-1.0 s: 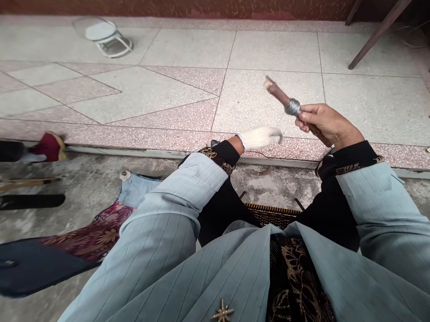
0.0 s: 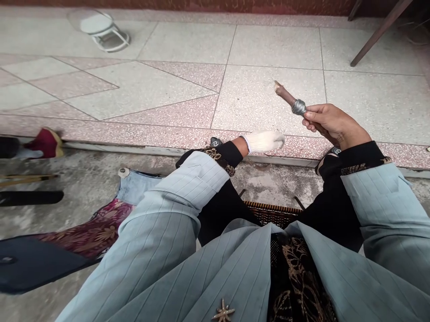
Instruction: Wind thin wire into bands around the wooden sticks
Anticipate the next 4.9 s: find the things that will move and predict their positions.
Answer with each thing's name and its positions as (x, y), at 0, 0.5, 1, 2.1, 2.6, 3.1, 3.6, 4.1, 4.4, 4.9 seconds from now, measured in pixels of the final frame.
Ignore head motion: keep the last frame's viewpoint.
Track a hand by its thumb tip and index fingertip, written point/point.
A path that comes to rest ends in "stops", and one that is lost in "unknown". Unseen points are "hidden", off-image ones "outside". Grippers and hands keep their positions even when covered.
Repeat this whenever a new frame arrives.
wooden stick with wire band: (304, 112) (307, 134) (303, 120) (310, 113) (310, 134) (314, 110) (306, 128) (306, 129) (309, 113) (302, 150)
left hand: (280, 144)/(280, 148) (286, 148)/(285, 151) (282, 136)/(282, 140) (286, 138)/(287, 142) (288, 148)/(287, 150) (287, 137)/(287, 142) (287, 150)/(286, 153) unknown
right hand: (301, 116)/(299, 122) (299, 138)/(300, 138) (301, 128)/(295, 131) (307, 114)/(304, 119) (302, 138)/(303, 138) (310, 113)/(310, 117) (298, 133)/(300, 133) (304, 135)/(298, 137) (305, 113)/(306, 119) (299, 154)/(299, 153)

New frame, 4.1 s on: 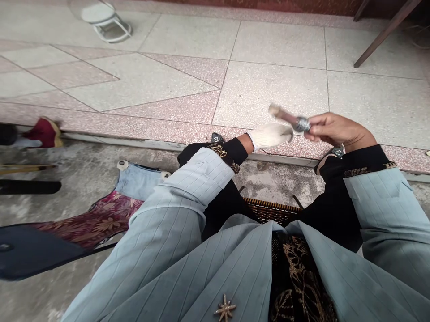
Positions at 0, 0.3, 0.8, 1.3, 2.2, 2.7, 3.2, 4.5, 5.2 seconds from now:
wooden stick with wire band: (308, 128) (312, 112) (303, 149) (309, 116) (302, 154) (316, 112) (305, 155) (311, 132) (310, 134)
right hand: (305, 134)/(299, 135) (307, 112)/(308, 118) (300, 153)/(300, 152) (304, 116)/(307, 123) (303, 160)/(300, 159) (307, 108)/(305, 112) (300, 157)/(298, 155) (306, 139)/(302, 141) (300, 136)/(301, 137)

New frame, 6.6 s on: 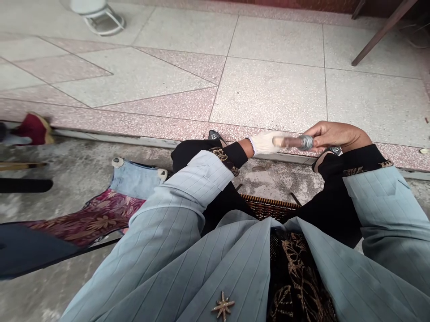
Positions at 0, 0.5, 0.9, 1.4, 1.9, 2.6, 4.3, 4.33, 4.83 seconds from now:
wooden stick with wire band: (312, 142) (304, 134) (295, 151) (306, 119) (296, 152) (302, 133) (294, 150) (293, 150) (306, 120)
thin metal wire: (296, 143) (287, 139) (287, 136) (286, 140) (277, 136) (280, 142) (276, 130) (276, 129) (284, 143)
left hand: (289, 146)/(290, 149) (277, 144)/(278, 145) (284, 140)/(281, 142) (284, 144)/(280, 145) (275, 138)/(272, 141) (278, 147)/(273, 149) (274, 132)/(271, 134) (273, 130)/(271, 131) (282, 147)/(278, 150)
right hand: (308, 146)/(308, 152) (292, 136)/(298, 138) (291, 156)/(291, 158) (296, 117)/(297, 115) (288, 161)/(277, 159) (290, 134)/(290, 131) (290, 156)/(281, 154) (290, 157)/(280, 154) (297, 121)/(296, 118)

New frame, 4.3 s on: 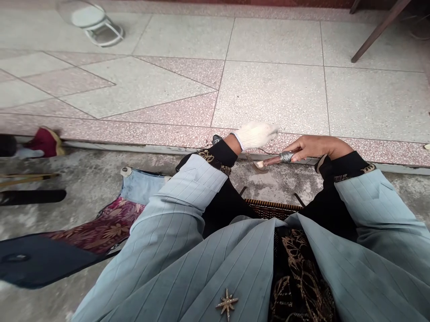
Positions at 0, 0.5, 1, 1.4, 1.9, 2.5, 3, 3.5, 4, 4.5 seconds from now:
wooden stick with wire band: (296, 155) (307, 124) (300, 160) (303, 126) (306, 139) (302, 130) (306, 133) (304, 161) (308, 122) (302, 158)
thin metal wire: (277, 134) (286, 147) (285, 144) (282, 139) (287, 151) (288, 141) (290, 150) (287, 150) (292, 149) (286, 146)
left hand: (275, 135)/(273, 136) (284, 152)/(281, 154) (282, 148)/(279, 148) (281, 144)/(278, 147) (284, 158)/(281, 162) (287, 145)/(283, 151) (288, 155)/(283, 158) (283, 155)/(282, 157) (287, 156)/(287, 157) (281, 152)/(281, 154)
right hand: (293, 162)/(283, 159) (298, 125)/(297, 122) (294, 166)/(288, 164) (299, 128)/(294, 131) (293, 143)/(291, 140) (298, 131)/(294, 135) (295, 134)/(297, 131) (301, 167)/(295, 165) (299, 118)/(298, 121) (299, 164)/(293, 163)

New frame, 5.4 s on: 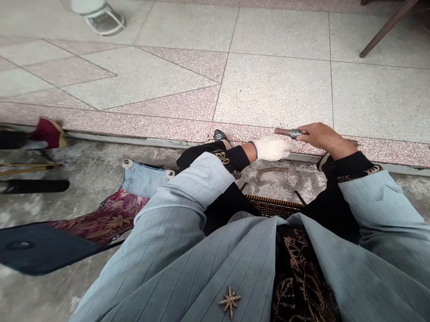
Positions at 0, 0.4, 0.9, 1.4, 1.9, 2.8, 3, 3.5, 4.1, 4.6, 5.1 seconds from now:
wooden stick with wire band: (309, 136) (303, 155) (312, 119) (309, 148) (313, 117) (307, 143) (313, 119) (313, 121) (308, 140) (306, 130) (307, 155)
thin metal wire: (290, 147) (292, 146) (295, 144) (292, 149) (294, 139) (290, 142) (292, 137) (295, 146) (289, 133) (292, 144) (294, 149)
left hand: (288, 155)/(286, 158) (289, 152)/(287, 155) (292, 149)/(291, 153) (290, 152)/(286, 153) (290, 143)/(289, 146) (290, 143)/(286, 147) (292, 142)/(288, 145) (287, 155)/(292, 153) (287, 137)/(284, 142) (288, 148)/(288, 151) (288, 155)/(286, 156)
right hand: (296, 139)/(295, 135) (301, 160)/(294, 159) (305, 113)/(301, 118) (300, 156)/(299, 155) (311, 116)/(310, 122) (304, 151)/(296, 150) (311, 120)/(307, 124) (303, 119)/(305, 120) (305, 149)/(295, 146) (294, 129)/(296, 129) (300, 162)/(299, 161)

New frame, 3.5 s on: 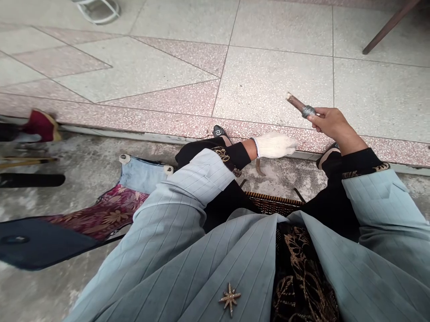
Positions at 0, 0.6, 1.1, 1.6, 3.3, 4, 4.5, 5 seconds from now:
wooden stick with wire band: (315, 118) (310, 138) (308, 127) (308, 152) (313, 123) (315, 120) (308, 151) (323, 110)
thin metal wire: (296, 144) (291, 131) (293, 142) (295, 146) hidden (298, 145) (292, 132) (296, 140)
left hand: (287, 153)/(293, 151) (288, 135)/(285, 140) (289, 146)/(289, 149) (289, 153)/(287, 153) unknown
right hand: (305, 116)/(307, 118) (307, 146)/(297, 143) (295, 126)/(297, 126) (301, 160)/(300, 159) (309, 128)/(304, 132) (304, 120)/(307, 120) (306, 155)/(299, 154) (318, 102)/(310, 108)

